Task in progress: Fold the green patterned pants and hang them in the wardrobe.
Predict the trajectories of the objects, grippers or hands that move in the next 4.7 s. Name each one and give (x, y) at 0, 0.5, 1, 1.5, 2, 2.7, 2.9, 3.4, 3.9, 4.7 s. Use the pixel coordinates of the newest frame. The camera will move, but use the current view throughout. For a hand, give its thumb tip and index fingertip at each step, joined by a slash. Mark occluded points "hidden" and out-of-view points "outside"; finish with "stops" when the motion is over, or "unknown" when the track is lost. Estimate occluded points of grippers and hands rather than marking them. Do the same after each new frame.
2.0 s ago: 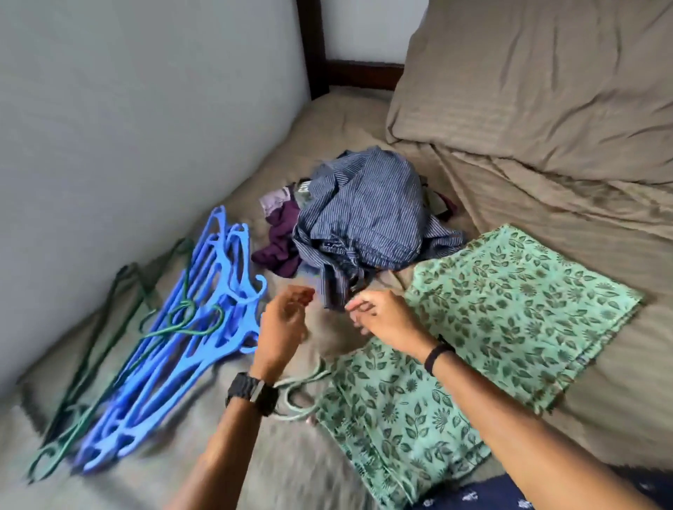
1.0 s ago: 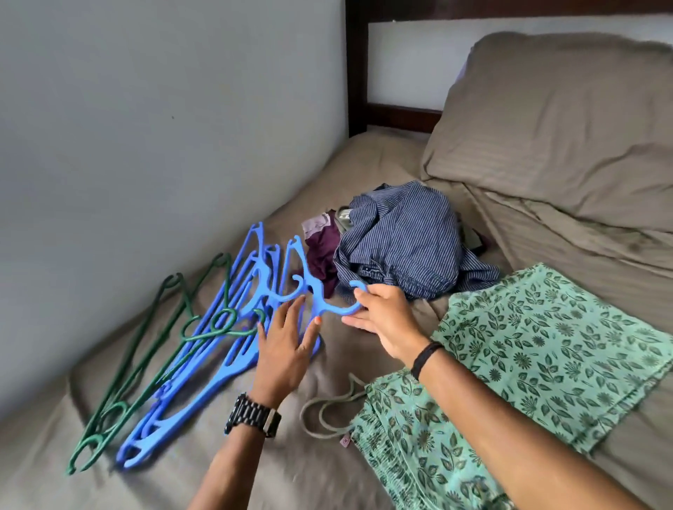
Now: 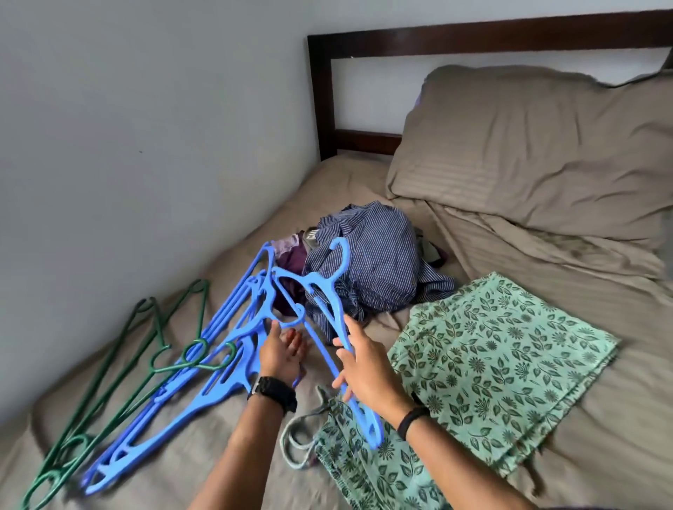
green patterned pants: (473, 389) (473, 389) (473, 389) (473, 389) (501, 369) (462, 370) (462, 370) (456, 375) (485, 365) (470, 432)
blue plastic hanger: (324, 315) (354, 286) (535, 280) (625, 279) (618, 273) (538, 312) (535, 334) (525, 344) (512, 377) (533, 404)
left hand: (280, 321)/(294, 324) (295, 332)/(288, 327) (472, 316)/(471, 309) (550, 308)/(562, 293) (556, 303)/(562, 298) (560, 331)/(548, 326) (515, 330)/(531, 337) (507, 337)/(513, 342) (490, 360)/(502, 367) (528, 398)/(507, 375)
right hand: (345, 348)/(340, 307) (378, 318)/(375, 287) (552, 316)/(548, 296) (659, 327)/(651, 303) (650, 323)/(634, 298) (563, 360)/(542, 330) (570, 342)/(550, 337) (531, 335)/(555, 333) (560, 272)/(555, 255) (539, 476)/(529, 419)

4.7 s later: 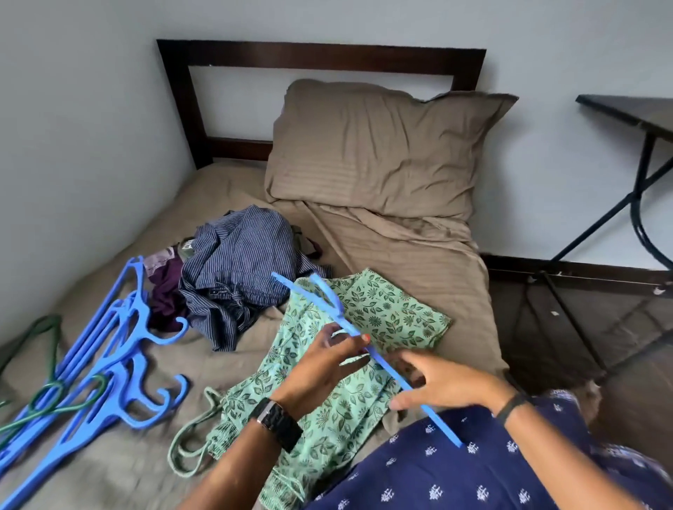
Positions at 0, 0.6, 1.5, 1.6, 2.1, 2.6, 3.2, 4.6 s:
green patterned pants: (326, 379) (330, 389) (486, 291) (554, 271) outside hidden hidden hidden
blue plastic hanger: (357, 339) (374, 311) (526, 160) (578, 146) outside outside hidden hidden
left hand: (370, 341)/(359, 329) (371, 348)/(378, 336) (556, 252)/(524, 242) (620, 230)/(575, 233) outside outside unknown
right hand: (386, 398)/(379, 359) (423, 377)/(410, 365) (648, 255)/(625, 227) outside outside unknown

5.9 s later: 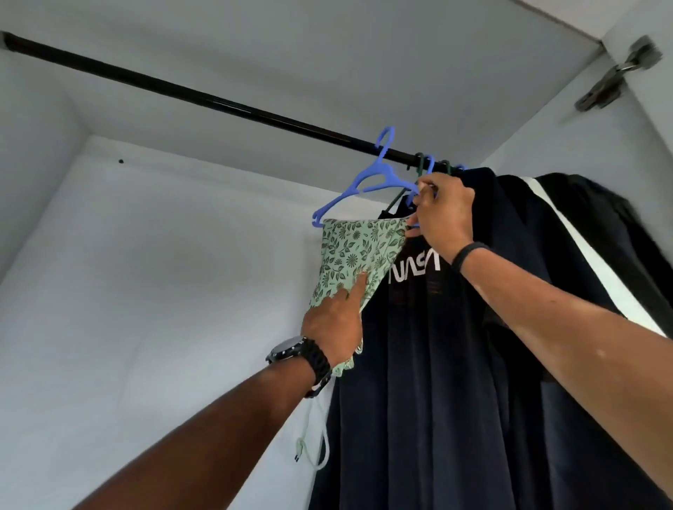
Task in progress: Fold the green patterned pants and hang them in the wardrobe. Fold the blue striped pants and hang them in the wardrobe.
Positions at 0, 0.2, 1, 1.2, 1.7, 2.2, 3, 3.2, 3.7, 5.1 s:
green patterned pants: (352, 273) (366, 257) (389, 274) (390, 268) (403, 268) (403, 268) hidden hidden hidden hidden
blue plastic hanger: (373, 191) (387, 191) (397, 193) (397, 193) (397, 193) hidden hidden hidden hidden hidden
left hand: (350, 310)/(361, 263) (352, 284)/(372, 246) (402, 317)/(399, 282) (410, 330)/(403, 289) (377, 419)/(384, 362) unknown
right hand: (429, 186)/(414, 191) (431, 180)/(420, 188) (413, 275)/(422, 266) (420, 278)/(424, 288) (414, 420)/(395, 410) unknown

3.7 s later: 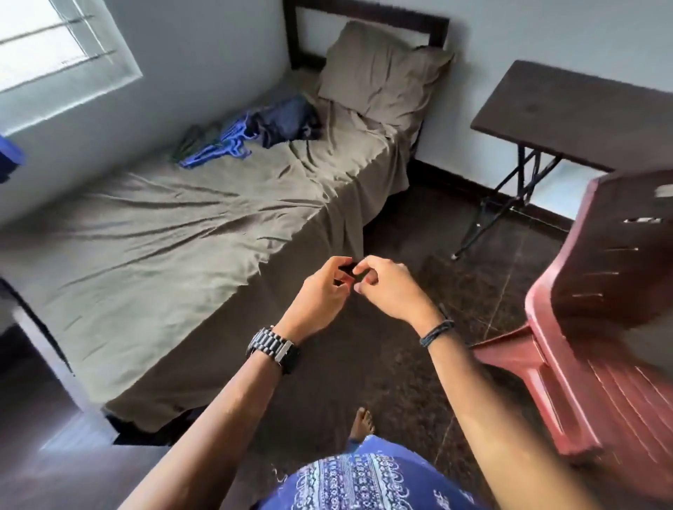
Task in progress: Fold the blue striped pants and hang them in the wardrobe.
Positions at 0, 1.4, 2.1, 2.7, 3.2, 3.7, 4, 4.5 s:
blue striped pants: (284, 121) (284, 121) (284, 121) (284, 121) (284, 113) (290, 112) (314, 111) (358, 82)
left hand: (347, 287)/(353, 263) (325, 105)/(327, 97) (303, 131)/(305, 126) (282, 137)/(282, 121) (281, 121)/(284, 122) (304, 110)/(309, 105) (320, 91)/(328, 81) (341, 42)/(358, 38)
right hand: (356, 284)/(352, 273) (335, 99)/(333, 97) (310, 134)/(310, 129) (287, 130)/(291, 126) (302, 119)/(300, 112) (316, 125)/(323, 123) (349, 89)/(345, 90) (364, 27)/(374, 33)

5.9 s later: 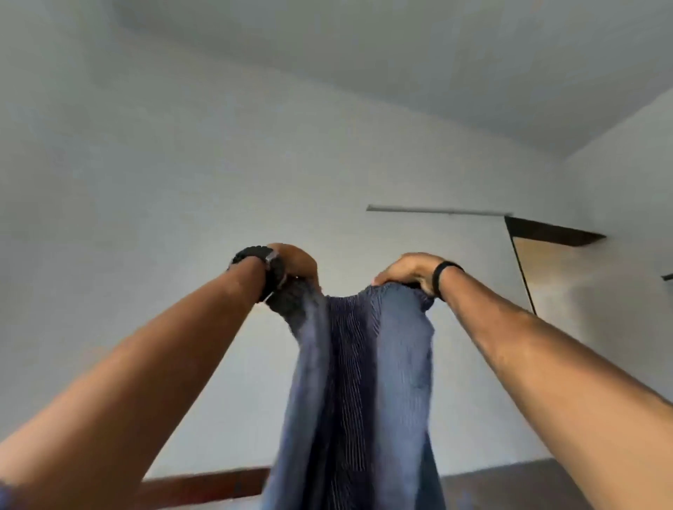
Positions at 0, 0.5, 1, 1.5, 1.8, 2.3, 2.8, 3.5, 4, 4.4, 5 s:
blue striped pants: (357, 394) (349, 403) (355, 385) (308, 361) (272, 323) (271, 318) (290, 326) outside outside outside outside
left hand: (314, 292)/(309, 293) (329, 284)/(332, 296) (334, 301)/(309, 287) (269, 239)/(275, 244) (275, 182)/(273, 170) (257, 181)/(248, 180) (260, 202)/(267, 191) outside unknown
right hand: (372, 287)/(385, 293) (339, 304)/(345, 307) (355, 285)/(334, 281) (335, 250)/(334, 244) (333, 193)/(326, 177) (327, 180)/(315, 169) (337, 207)/(318, 203) outside unknown

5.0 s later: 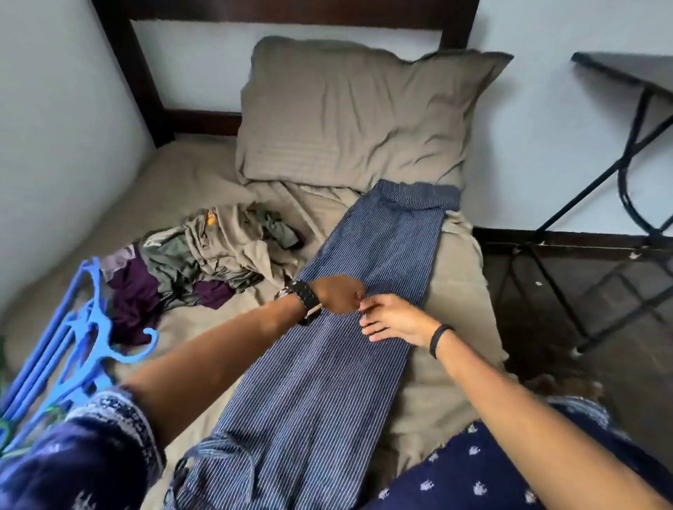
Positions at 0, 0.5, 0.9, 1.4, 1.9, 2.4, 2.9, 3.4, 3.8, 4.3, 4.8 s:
blue striped pants: (336, 352) (336, 352) (336, 352) (379, 249) (382, 251) (332, 347) (323, 387) (317, 381) stops
blue plastic hanger: (60, 452) (60, 452) (60, 452) (60, 452) (60, 452) (60, 452) (60, 452) (60, 452) (60, 452) (63, 471) (136, 426)
left hand: (358, 300)/(352, 305) (388, 237)/(390, 225) (397, 227)/(393, 219) (395, 228)/(392, 218) (393, 220)/(391, 215) (308, 297)/(332, 303) (249, 416)/(252, 411) (239, 448)/(243, 422) (108, 453)/(103, 423) (105, 456)/(97, 428) (81, 413)/(70, 404)
right hand: (365, 320)/(358, 312) (407, 242)/(406, 231) (417, 216)/(420, 185) (415, 211)/(407, 188) (414, 202)/(416, 198) (325, 302)/(337, 293) (252, 464)/(254, 435) (273, 483)/(268, 463) (174, 433)/(171, 418) (129, 423)/(128, 409) (186, 331)/(173, 339)

